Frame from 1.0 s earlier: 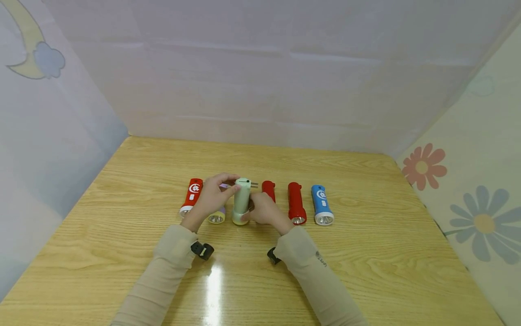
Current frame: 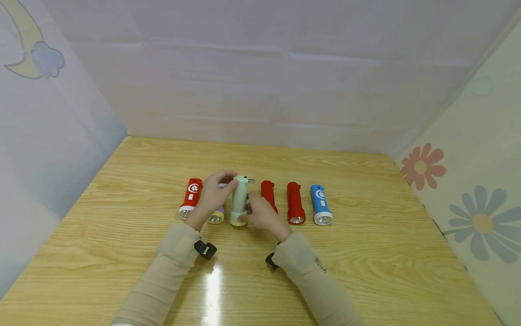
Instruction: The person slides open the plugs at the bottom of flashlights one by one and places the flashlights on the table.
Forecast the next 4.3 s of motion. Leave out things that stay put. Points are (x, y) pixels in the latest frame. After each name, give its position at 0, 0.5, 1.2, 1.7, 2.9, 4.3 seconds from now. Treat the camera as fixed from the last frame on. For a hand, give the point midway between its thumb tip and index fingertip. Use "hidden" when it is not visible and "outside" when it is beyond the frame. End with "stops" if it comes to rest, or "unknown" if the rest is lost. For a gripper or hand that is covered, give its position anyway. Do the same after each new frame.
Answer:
left hand: (242, 178) (243, 179) (243, 180) (243, 183) (244, 187) (243, 189)

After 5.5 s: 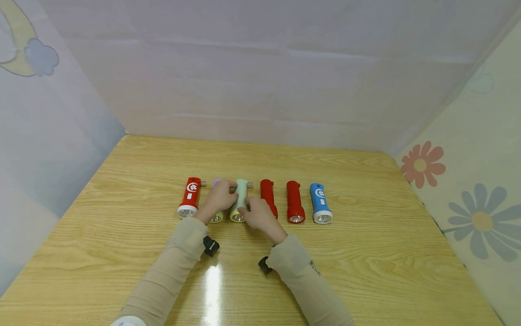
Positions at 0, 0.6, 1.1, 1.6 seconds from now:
right hand: (246, 212) (248, 210) (256, 204) (269, 210)

